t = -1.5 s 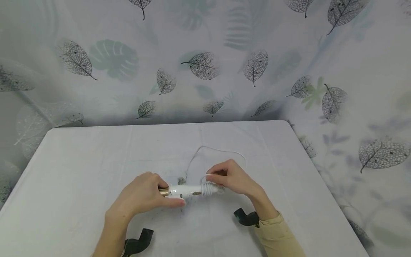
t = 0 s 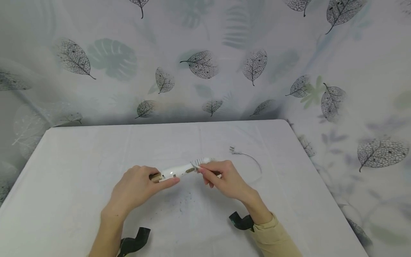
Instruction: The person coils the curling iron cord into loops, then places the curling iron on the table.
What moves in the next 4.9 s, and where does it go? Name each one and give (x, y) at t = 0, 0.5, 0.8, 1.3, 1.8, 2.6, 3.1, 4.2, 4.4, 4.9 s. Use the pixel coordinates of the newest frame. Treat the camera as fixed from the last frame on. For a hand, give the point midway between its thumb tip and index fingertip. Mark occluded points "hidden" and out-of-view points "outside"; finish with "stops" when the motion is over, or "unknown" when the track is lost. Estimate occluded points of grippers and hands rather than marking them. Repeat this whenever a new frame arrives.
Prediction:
white curling iron with cord: (181, 171) (180, 166) (180, 164) (173, 155) (175, 155) (180, 160) (186, 165) (187, 171) (185, 174) (188, 187)
left hand: (167, 186) (168, 183) (169, 180) (166, 173) (167, 173) (170, 178) (175, 182) (170, 187) (167, 190) (167, 199)
right hand: (200, 175) (199, 173) (201, 169) (202, 165) (203, 165) (200, 170) (201, 174) (206, 168) (206, 170) (205, 175)

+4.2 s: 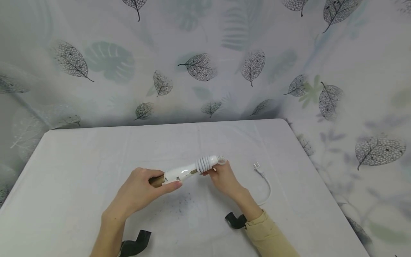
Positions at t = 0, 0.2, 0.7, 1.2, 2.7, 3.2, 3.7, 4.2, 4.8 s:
white curling iron with cord: (186, 172) (184, 175) (187, 188) (191, 193) (182, 182) (177, 168) (170, 159) (173, 157) (177, 161)
left hand: (169, 188) (165, 191) (165, 201) (169, 204) (169, 196) (165, 186) (159, 178) (165, 175) (162, 180)
right hand: (205, 168) (205, 171) (204, 176) (204, 171) (203, 178) (201, 175) (196, 173) (197, 169) (202, 163)

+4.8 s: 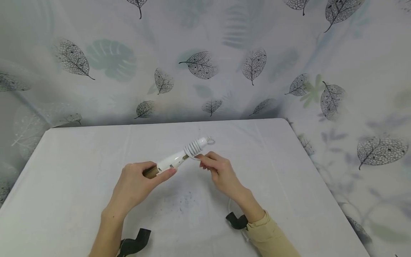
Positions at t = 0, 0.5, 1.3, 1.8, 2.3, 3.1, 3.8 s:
white curling iron with cord: (177, 158) (181, 161) (194, 185) (196, 193) (194, 194) (189, 191) (176, 170)
left hand: (162, 177) (169, 179) (180, 200) (173, 204) (173, 206) (170, 202) (166, 183)
right hand: (202, 161) (196, 167) (195, 172) (205, 166) (210, 164) (210, 165) (201, 168)

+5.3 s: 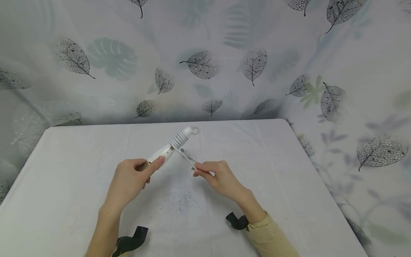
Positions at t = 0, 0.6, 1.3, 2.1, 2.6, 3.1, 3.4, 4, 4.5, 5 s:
white curling iron with cord: (166, 151) (177, 165) (189, 179) (192, 190) (192, 195) (191, 193) (190, 192) (180, 175) (171, 159) (167, 154)
left hand: (157, 171) (165, 182) (173, 192) (172, 203) (172, 207) (176, 206) (177, 204) (169, 190) (163, 176) (159, 173)
right hand: (196, 173) (199, 173) (204, 165) (209, 159) (213, 157) (209, 162) (206, 167) (204, 170) (196, 174) (193, 178)

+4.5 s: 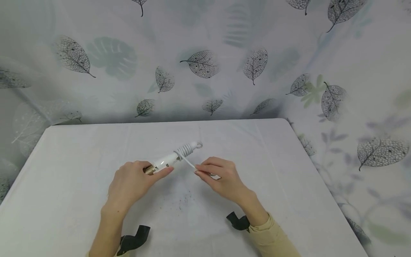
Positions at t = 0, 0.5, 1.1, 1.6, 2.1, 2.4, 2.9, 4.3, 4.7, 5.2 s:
white curling iron with cord: (171, 158) (167, 153) (166, 150) (169, 152) (178, 162) (180, 166) (185, 179) (188, 190) (182, 179) (181, 169)
left hand: (163, 176) (159, 172) (157, 169) (160, 170) (167, 177) (168, 183) (172, 194) (174, 204) (173, 195) (171, 185)
right hand: (197, 173) (194, 177) (196, 173) (197, 173) (199, 169) (202, 167) (205, 163) (205, 166) (201, 170) (198, 175)

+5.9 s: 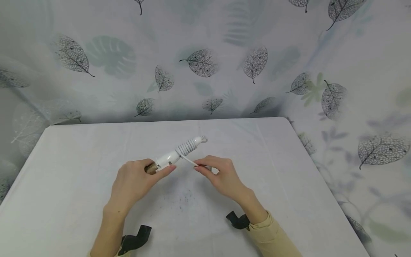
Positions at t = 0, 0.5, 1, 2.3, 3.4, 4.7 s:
white curling iron with cord: (173, 156) (174, 157) (178, 161) (196, 200) (196, 194) (196, 187)
left hand: (163, 175) (164, 175) (168, 177) (181, 211) (181, 200) (183, 192)
right hand: (196, 170) (196, 173) (196, 174) (202, 184) (205, 180) (201, 174)

